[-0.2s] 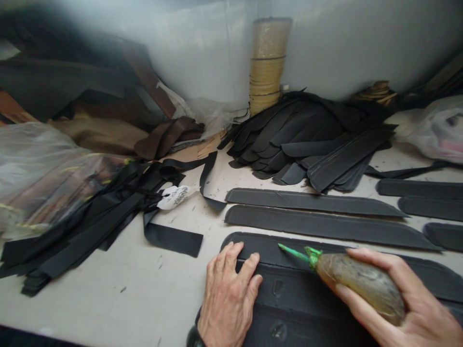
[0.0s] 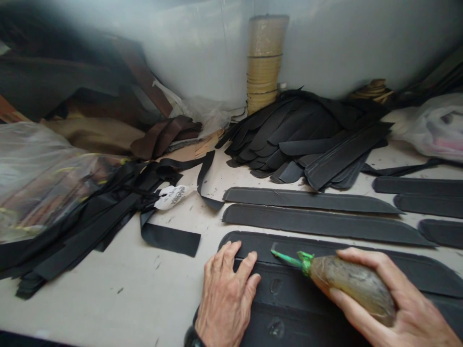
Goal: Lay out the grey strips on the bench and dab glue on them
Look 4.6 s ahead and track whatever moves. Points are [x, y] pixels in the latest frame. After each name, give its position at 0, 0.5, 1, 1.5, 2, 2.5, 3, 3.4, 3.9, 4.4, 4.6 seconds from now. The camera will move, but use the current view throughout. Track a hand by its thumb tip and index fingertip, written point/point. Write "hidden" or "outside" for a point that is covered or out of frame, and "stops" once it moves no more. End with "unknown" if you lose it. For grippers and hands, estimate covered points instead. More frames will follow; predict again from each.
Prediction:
glue squeeze bottle with green nozzle: [347, 285] [353, 264] [358, 244] [334, 240] [347, 229] [315, 195] [311, 193] [381, 193] outside outside outside
left hand: [246, 274]/[255, 256] [245, 264]/[254, 246] [262, 242]/[266, 226] [264, 244]/[266, 227] [258, 227]/[263, 216] [262, 217]/[263, 203] [261, 217]/[263, 203] [257, 213]/[261, 202] [344, 252]/[349, 242] [347, 252]/[348, 238] [348, 252]/[349, 239]

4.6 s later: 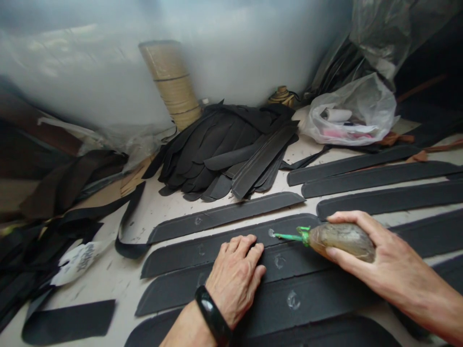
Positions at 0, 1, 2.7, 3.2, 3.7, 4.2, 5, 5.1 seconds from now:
glue squeeze bottle with green nozzle: [339, 241] [308, 211] hidden hidden outside outside outside outside
left hand: [260, 266]/[265, 249] [262, 245]/[258, 223] unknown
right hand: [329, 244]/[329, 224] [300, 214]/[305, 197] unknown

